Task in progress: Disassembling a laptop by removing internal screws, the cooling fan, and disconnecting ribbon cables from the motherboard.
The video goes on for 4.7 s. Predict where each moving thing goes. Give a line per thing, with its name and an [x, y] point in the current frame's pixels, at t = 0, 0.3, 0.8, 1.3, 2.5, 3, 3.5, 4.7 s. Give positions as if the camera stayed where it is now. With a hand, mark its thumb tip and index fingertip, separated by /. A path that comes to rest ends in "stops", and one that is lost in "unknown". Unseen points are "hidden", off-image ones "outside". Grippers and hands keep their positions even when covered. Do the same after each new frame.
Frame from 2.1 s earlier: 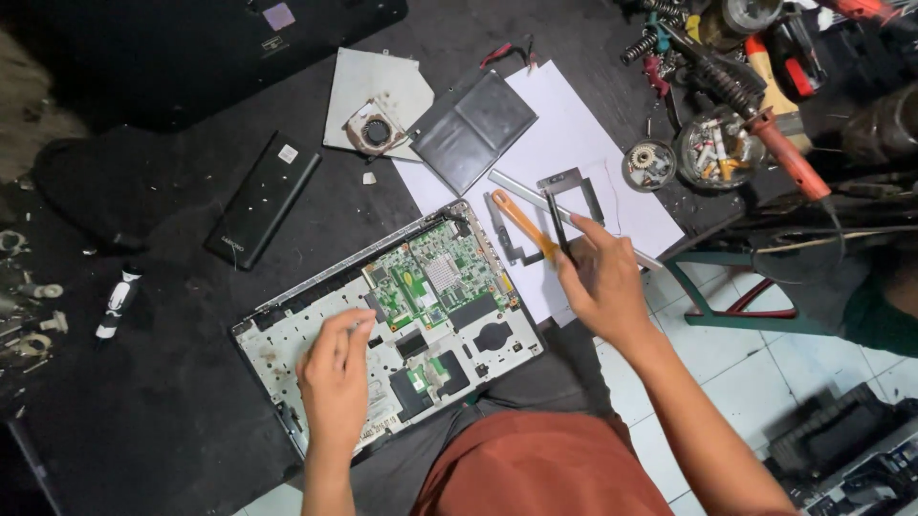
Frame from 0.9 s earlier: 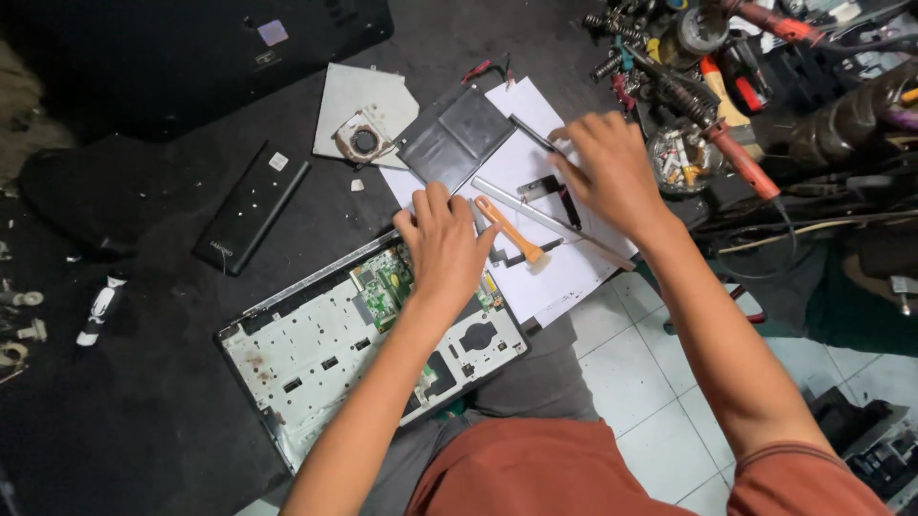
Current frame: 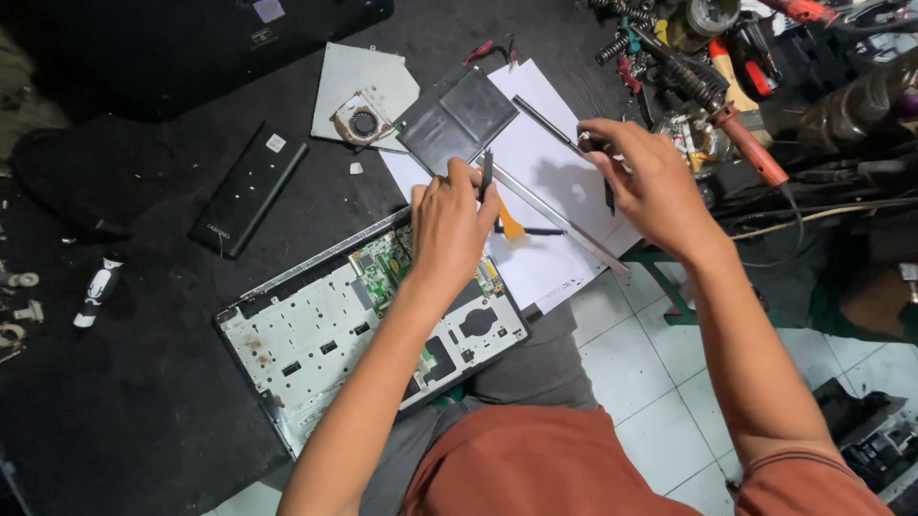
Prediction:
black L-shaped laptop speaker with connector: [602, 165] [599, 179] [529, 331] hidden hidden hidden [491, 361] [502, 354]
slim black L-shaped laptop speaker: [489, 193] [489, 246] [352, 376] [275, 432] stops
left hand: [491, 192]/[478, 187] [497, 211]/[484, 193] [353, 384]/[358, 365] [277, 446]/[270, 431] [273, 439]/[266, 424] [277, 434]/[263, 425] [372, 391]/[382, 379] [474, 352]/[480, 351]
right hand: [587, 158]/[581, 125] [594, 184]/[581, 155] [539, 339]/[521, 319] [388, 455]/[370, 426] [371, 438]/[373, 434] [372, 447]/[374, 430] [493, 359]/[483, 351] [500, 362]/[491, 336]

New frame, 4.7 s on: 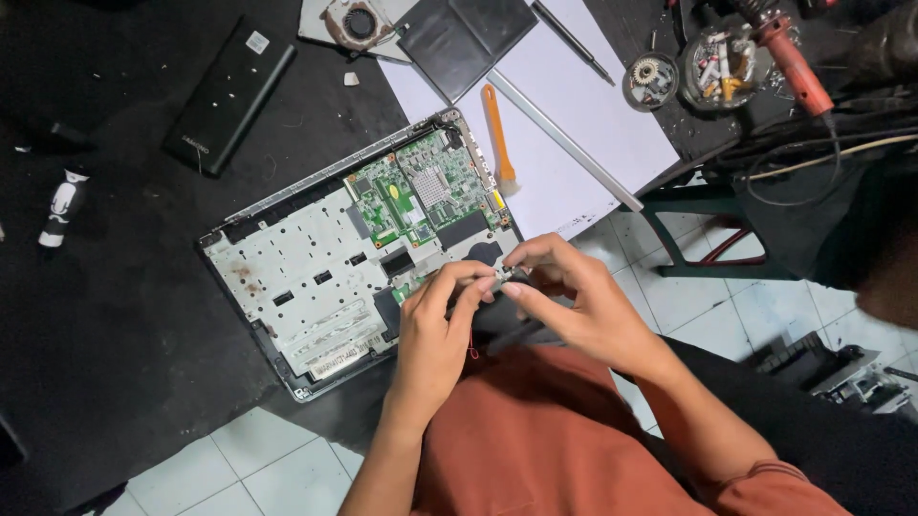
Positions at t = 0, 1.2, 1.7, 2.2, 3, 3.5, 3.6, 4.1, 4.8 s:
black L-shaped laptop speaker with connector: [518, 278] [550, 271] [549, 276] [548, 266] [532, 276] [531, 267] [531, 267] [525, 279] [523, 281]
left hand: [486, 276]/[492, 275] [510, 266]/[519, 269] [504, 263]/[513, 267] [505, 264]/[514, 266] [491, 273]/[496, 270] [491, 277]/[494, 270] [490, 277]/[493, 269] [483, 279]/[486, 273] [484, 275]/[490, 277]
right hand: [514, 287]/[506, 260] [530, 275]/[522, 256] [536, 264]/[525, 256] [530, 273]/[528, 241] [507, 281]/[500, 277] [504, 275]/[501, 268] [504, 273]/[501, 266] stops

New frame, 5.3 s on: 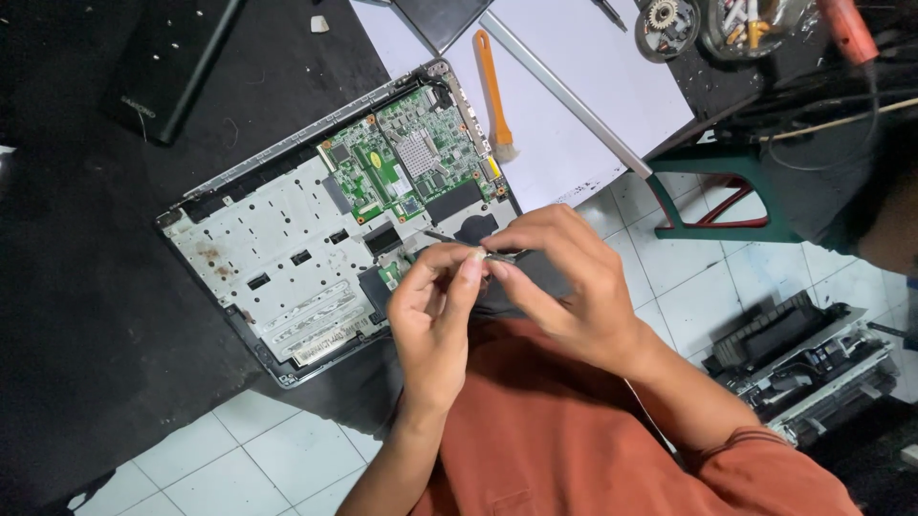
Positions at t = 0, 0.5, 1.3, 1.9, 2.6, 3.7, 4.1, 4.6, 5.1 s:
black L-shaped laptop speaker with connector: [505, 255] [496, 265] [489, 295] [516, 263] [509, 266] [532, 272] stops
left hand: [477, 259]/[484, 257] [467, 268]/[479, 266] [450, 282]/[462, 279] [436, 273]/[450, 269] [443, 279]/[452, 270] [472, 286]/[479, 280] stops
right hand: [492, 261]/[486, 244] [507, 259]/[470, 210] [526, 253]/[510, 184] [540, 268]/[525, 253] [524, 289]/[531, 228] [497, 282]/[500, 284] [502, 280]/[506, 279] [505, 284]/[507, 281] [504, 292]/[505, 268]

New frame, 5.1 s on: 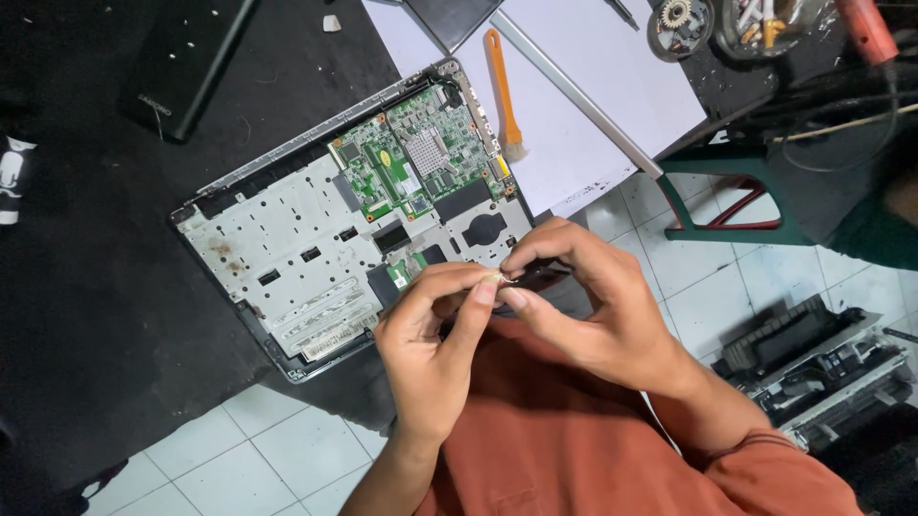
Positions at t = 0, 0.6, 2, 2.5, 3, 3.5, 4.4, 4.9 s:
black L-shaped laptop speaker with connector: [544, 271] [545, 278] [551, 282] [544, 267] [559, 240] [553, 235] [530, 215] [529, 215]
left hand: [483, 286]/[487, 283] [488, 288]/[490, 284] [492, 288]/[494, 282] [493, 277]/[499, 272] [515, 239]/[520, 240] [508, 231]/[516, 232] [505, 240]/[501, 220] [506, 240]/[502, 220]
right hand: [511, 291]/[513, 268] [516, 288]/[517, 281] [519, 285]/[518, 283] [523, 281]/[520, 240] [536, 245]/[530, 223] [526, 233]/[525, 223] [517, 208]/[512, 197] [520, 208]/[514, 196]

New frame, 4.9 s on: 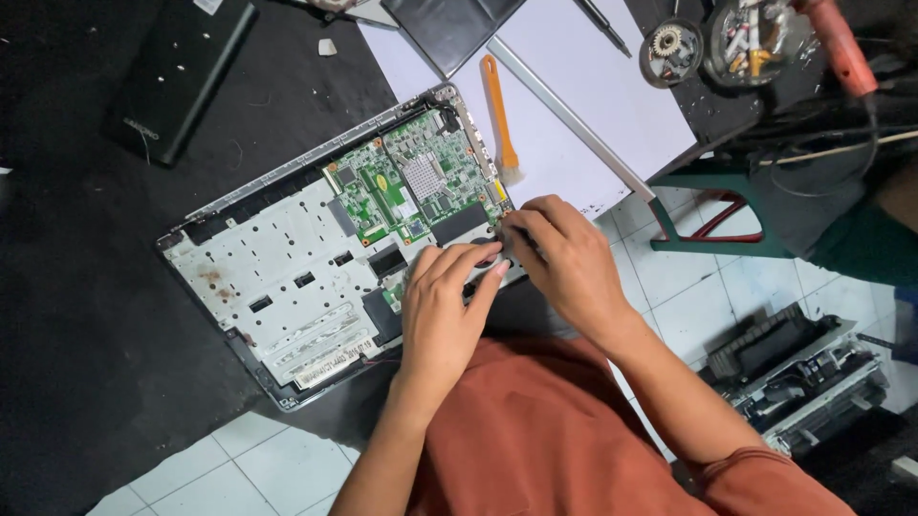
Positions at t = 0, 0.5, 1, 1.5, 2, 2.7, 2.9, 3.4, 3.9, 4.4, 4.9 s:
black L-shaped laptop speaker with connector: [525, 239] [523, 235] [525, 236] [531, 221] [516, 250] [515, 250] [515, 249] [514, 242] [513, 235] stops
left hand: [504, 266]/[499, 245] [503, 266]/[495, 247] [505, 265]/[496, 244] [471, 290]/[478, 271] [491, 302]/[473, 265] [484, 301]/[473, 270] [482, 299]/[474, 268] [458, 277]/[469, 260] [442, 272]/[453, 247] [440, 270]/[451, 245] [433, 269]/[439, 242]
right hand: [517, 232]/[510, 221] [514, 232]/[508, 223] [510, 226]/[507, 212] [531, 227]/[530, 201] [515, 241]/[532, 223] [518, 226]/[528, 224] [519, 229]/[527, 227] [512, 239]/[528, 228] [506, 229]/[515, 220] stops

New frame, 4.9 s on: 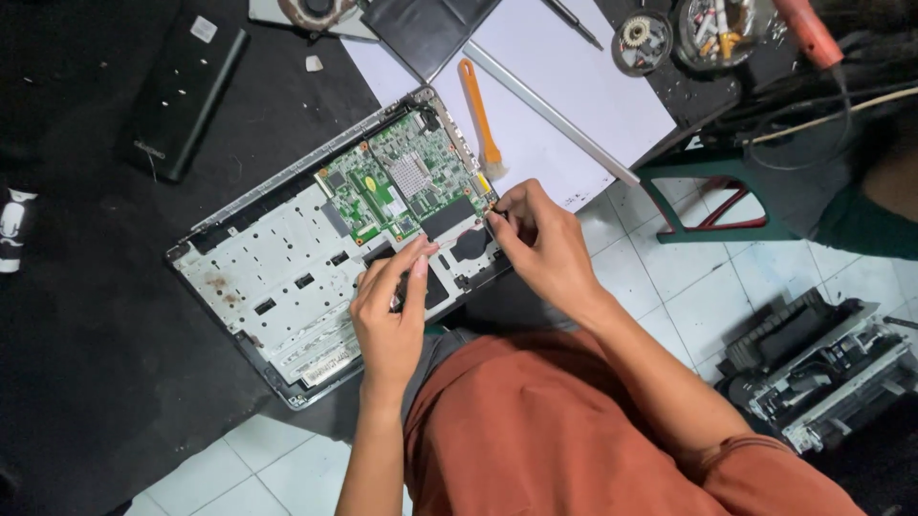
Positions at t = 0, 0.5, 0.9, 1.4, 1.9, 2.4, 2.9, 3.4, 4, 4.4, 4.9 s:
black precision screwdriver: [575, 22] [575, 22] [575, 22] [575, 22] [575, 22] [575, 22] outside [601, 27] [668, 208] [712, 336] [709, 331]
left hand: [421, 260]/[425, 234] [421, 237]/[425, 228] [422, 259]/[424, 244] [316, 372]/[252, 345] [270, 394]/[220, 360] [146, 140]/[143, 130] [148, 104]/[135, 96] [151, 102]/[147, 102] [366, 308]/[384, 311] [530, 298]/[549, 297] [527, 311]/[532, 313]
right hand: [495, 220]/[503, 211] [501, 212]/[504, 209] [494, 226]/[508, 216] [509, 229]/[524, 215] [527, 226]/[538, 221] [564, 86]/[571, 81] outside [609, 22]/[610, 19] [647, 219]/[757, 137] [636, 342]/[631, 299] [638, 336]/[622, 303]

